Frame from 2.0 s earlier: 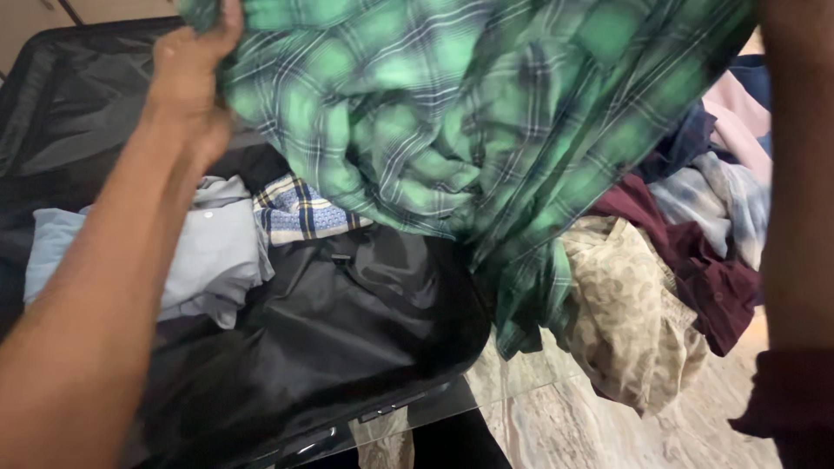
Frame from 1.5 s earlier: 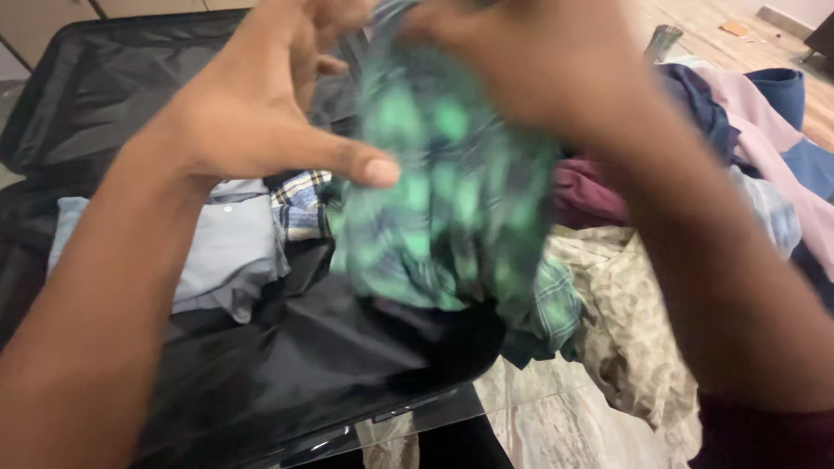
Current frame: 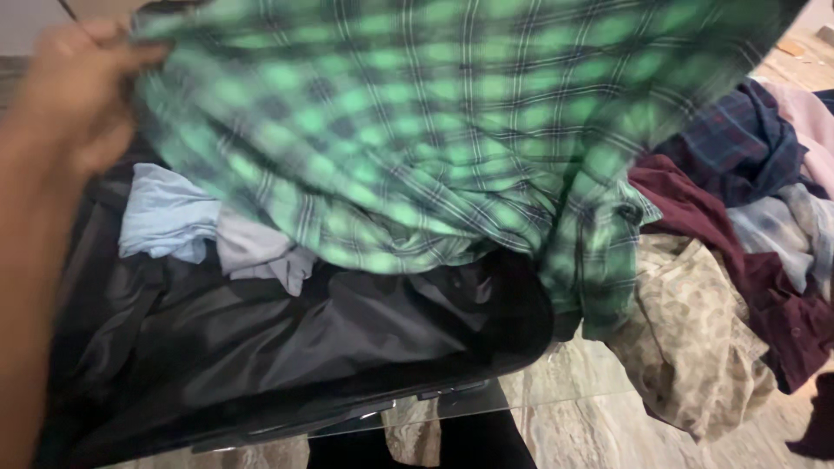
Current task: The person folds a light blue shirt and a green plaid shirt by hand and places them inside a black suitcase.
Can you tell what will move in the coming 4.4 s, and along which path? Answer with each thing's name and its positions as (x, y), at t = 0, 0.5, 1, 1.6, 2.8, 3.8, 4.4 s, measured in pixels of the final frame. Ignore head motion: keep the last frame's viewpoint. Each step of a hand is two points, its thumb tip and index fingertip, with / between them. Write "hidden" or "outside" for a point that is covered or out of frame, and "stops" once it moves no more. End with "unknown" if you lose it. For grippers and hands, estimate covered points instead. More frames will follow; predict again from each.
green plaid shirt: (443, 137) (434, 262) (446, 282) (394, 284) (388, 260) (402, 255) (398, 261)
left hand: (149, 57)/(136, 52) (195, 205)/(237, 193) (367, 214)/(338, 191) (299, 146)/(288, 145) (175, 205)/(143, 194) (162, 192)/(168, 176) (252, 410)/(281, 357)

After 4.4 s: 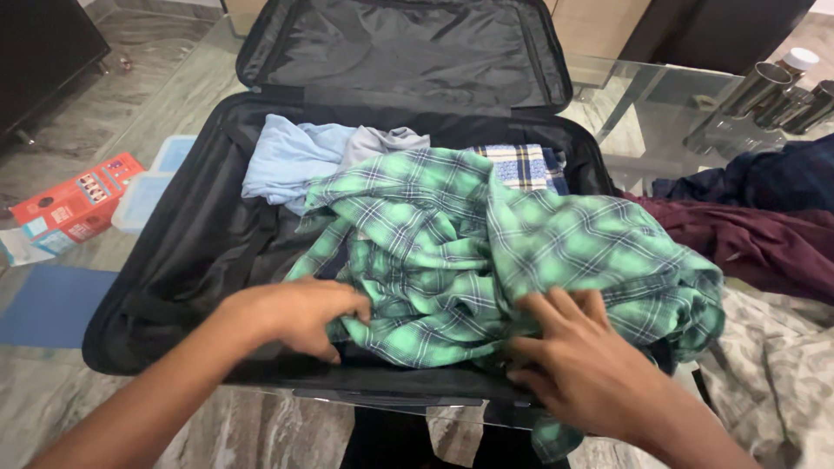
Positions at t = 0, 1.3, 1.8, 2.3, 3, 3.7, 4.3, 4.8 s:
green plaid shirt: (495, 254) (526, 248) (593, 267) (598, 282) (487, 238) (571, 263) (591, 297) (587, 288)
left hand: (335, 361)/(367, 319) (374, 275)/(400, 154) (422, 187)/(396, 190) (450, 247)/(453, 212) (414, 126)/(400, 135) (362, 198)/(340, 211) (399, 288)/(410, 282) (436, 327)/(448, 272)
right hand: (515, 380)/(516, 357) (617, 227)/(617, 212) (452, 302)/(467, 264) (464, 269)/(478, 265) (560, 244)/(556, 203) (804, 225)/(796, 184) (780, 201)/(777, 169) (808, 192)/(813, 162)

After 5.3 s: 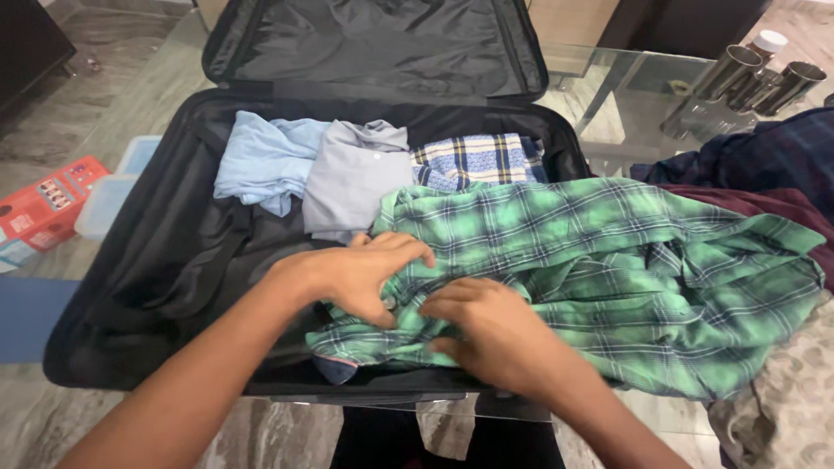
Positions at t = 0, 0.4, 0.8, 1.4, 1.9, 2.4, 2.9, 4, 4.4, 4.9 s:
green plaid shirt: (573, 280) (563, 274) (553, 277) (548, 277) (542, 279) (539, 280) (538, 272) (547, 278) (555, 257) (543, 260)
left hand: (387, 328)/(432, 267) (377, 305)/(435, 236) (361, 256)/(401, 232) (358, 252)/(370, 240) (351, 253)/(356, 240) (353, 214)/(350, 207) (356, 217)/(357, 203) (329, 251)/(338, 247) (276, 169)/(298, 174) (288, 155)/(315, 163)
right hand: (431, 347)/(424, 316) (461, 313)/(444, 295) (421, 322)/(412, 315) (418, 310)/(434, 302) (439, 353)/(413, 351) (417, 331)/(389, 318) (418, 317)/(403, 315) (392, 314)/(372, 294) (440, 298)/(418, 262) (425, 337)/(416, 280)

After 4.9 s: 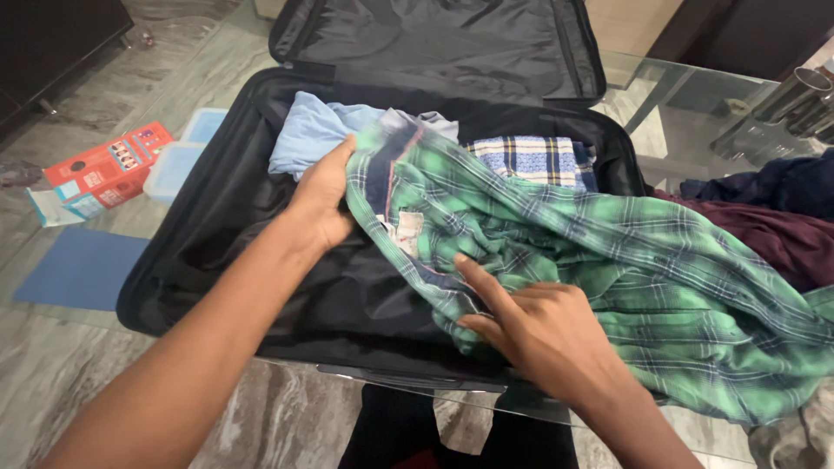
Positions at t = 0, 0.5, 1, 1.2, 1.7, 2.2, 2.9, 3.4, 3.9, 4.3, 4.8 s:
green plaid shirt: (599, 267) (613, 272) (628, 282) (622, 282) (606, 281) (597, 280) (594, 278) (594, 280) (598, 279) (598, 281) (593, 278)
left hand: (351, 140)/(375, 150) (376, 169)/(360, 150) (393, 284)/(410, 268) (399, 293)/(434, 222) (371, 258)/(384, 259) (395, 200)/(383, 176) (408, 186)/(403, 181) (426, 210)/(428, 206) (428, 208)/(424, 202) (426, 206)/(421, 202) (426, 202)/(424, 201)
right hand: (473, 330)/(468, 274) (529, 281)/(516, 262) (486, 258)/(499, 240) (435, 265)/(444, 236) (439, 229)/(435, 216) (413, 230)/(409, 225) (422, 258)/(418, 232) (468, 246)/(443, 232) (471, 252)/(455, 236) (463, 268)/(466, 267) (474, 275)/(470, 272)

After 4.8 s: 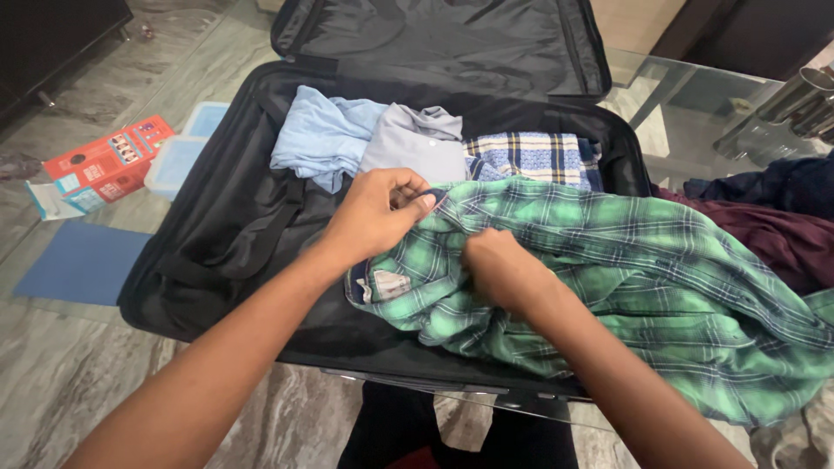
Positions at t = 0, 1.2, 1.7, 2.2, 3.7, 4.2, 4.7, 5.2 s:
left hand: (432, 201)/(430, 199) (450, 221)/(452, 212) (449, 225)/(448, 222) (452, 225)/(455, 227) (456, 219)/(454, 215) (460, 226)/(457, 221) (459, 216)/(466, 213) (455, 215)/(468, 216)
right hand: (478, 275)/(474, 272) (468, 229)/(461, 218) (478, 235)/(464, 221) (467, 226)/(480, 230) (468, 224)/(464, 223) (468, 227)/(468, 225) (466, 224)/(470, 218) (468, 221)/(478, 213)

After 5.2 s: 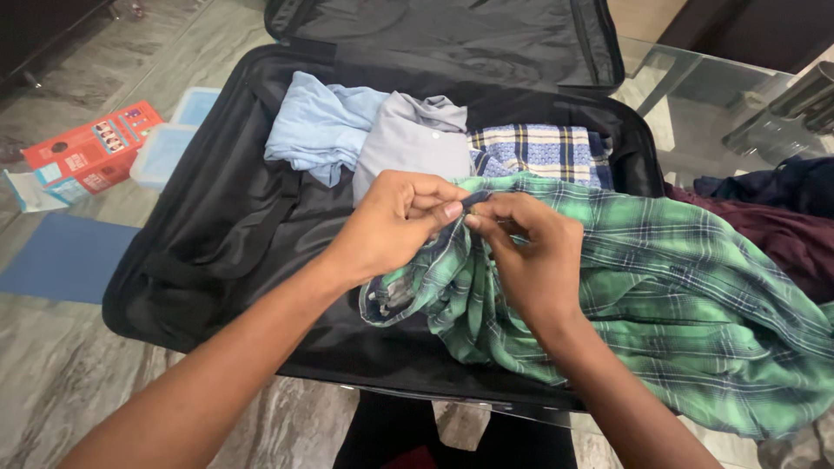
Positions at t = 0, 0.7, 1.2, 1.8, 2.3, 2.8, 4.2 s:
left hand: (458, 210)/(472, 210) (460, 203)/(472, 212) (465, 213)/(474, 215) (456, 228)/(448, 225) (461, 231)/(457, 221) (458, 230)/(450, 225) (457, 218)/(455, 211)

